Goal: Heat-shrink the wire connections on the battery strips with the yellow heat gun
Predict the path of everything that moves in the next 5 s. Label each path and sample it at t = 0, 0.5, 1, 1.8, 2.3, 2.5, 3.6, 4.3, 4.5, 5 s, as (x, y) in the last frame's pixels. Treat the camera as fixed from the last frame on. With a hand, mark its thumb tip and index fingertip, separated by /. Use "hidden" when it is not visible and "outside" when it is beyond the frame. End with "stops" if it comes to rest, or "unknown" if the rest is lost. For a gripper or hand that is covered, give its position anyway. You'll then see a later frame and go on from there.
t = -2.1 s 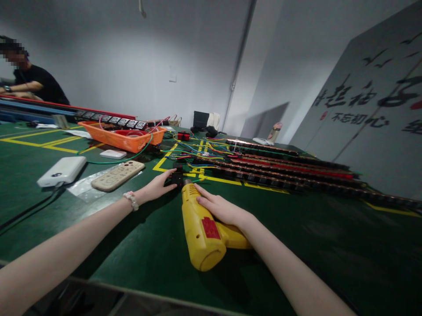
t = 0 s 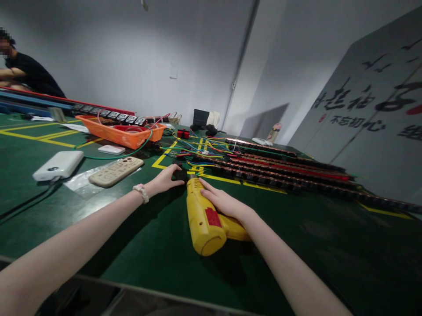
yellow heat gun: (206, 218) (215, 205) (210, 211) (202, 220) (212, 208) (213, 208) (213, 209) (205, 221) (205, 221) (211, 211)
right hand: (203, 189)/(201, 177) (214, 181)/(212, 172) (208, 186)/(207, 176) (199, 191)/(198, 180) (209, 183)/(208, 174) (211, 183)/(210, 174) (210, 184)/(210, 174) (202, 191)/(199, 179) (201, 192)/(199, 179) (207, 185)/(206, 176)

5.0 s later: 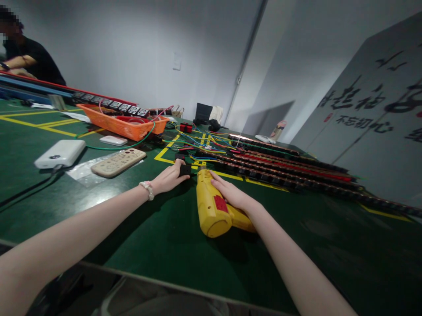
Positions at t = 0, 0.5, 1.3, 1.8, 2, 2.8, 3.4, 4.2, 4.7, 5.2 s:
yellow heat gun: (214, 205) (216, 206) (215, 217) (214, 218) (212, 223) (213, 223) (213, 223) (219, 208) (219, 208) (214, 217)
black wired connector block: (185, 169) (185, 171) (190, 173) (189, 172) (187, 174) (187, 174) (187, 176) stops
left hand: (189, 176)/(185, 165) (188, 171)/(189, 166) (190, 175)/(192, 169) (188, 174)/(192, 170) (186, 178)/(191, 171) (188, 182)/(189, 173) (190, 184)/(190, 176) stops
right hand: (212, 180)/(210, 171) (215, 180)/(213, 171) (211, 187)/(207, 175) (210, 189)/(206, 177) (208, 192)/(203, 178) (207, 191)/(204, 177) (208, 191)/(204, 177) (219, 182)/(216, 193) (220, 181)/(218, 194) (212, 186)/(210, 202)

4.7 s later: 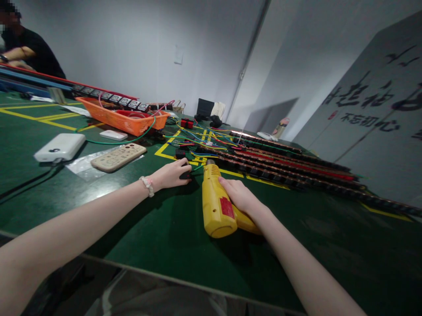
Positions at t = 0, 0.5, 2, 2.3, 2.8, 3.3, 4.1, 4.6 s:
yellow heat gun: (219, 205) (214, 213) (214, 212) (217, 206) (218, 205) (209, 219) (217, 208) (215, 212)
left hand: (190, 180)/(190, 174) (190, 180)/(189, 174) (189, 179)/(190, 170) (190, 180)/(189, 171) (190, 180)/(191, 169) (189, 180)/(197, 170) (190, 180)/(189, 171) (189, 180)/(190, 169)
right hand: (220, 177)/(218, 190) (212, 183)/(210, 198) (212, 178)/(214, 196) (217, 174)/(218, 190) (218, 176)/(218, 192) (207, 182)/(206, 195) (216, 177)/(219, 195) (214, 180)/(215, 198)

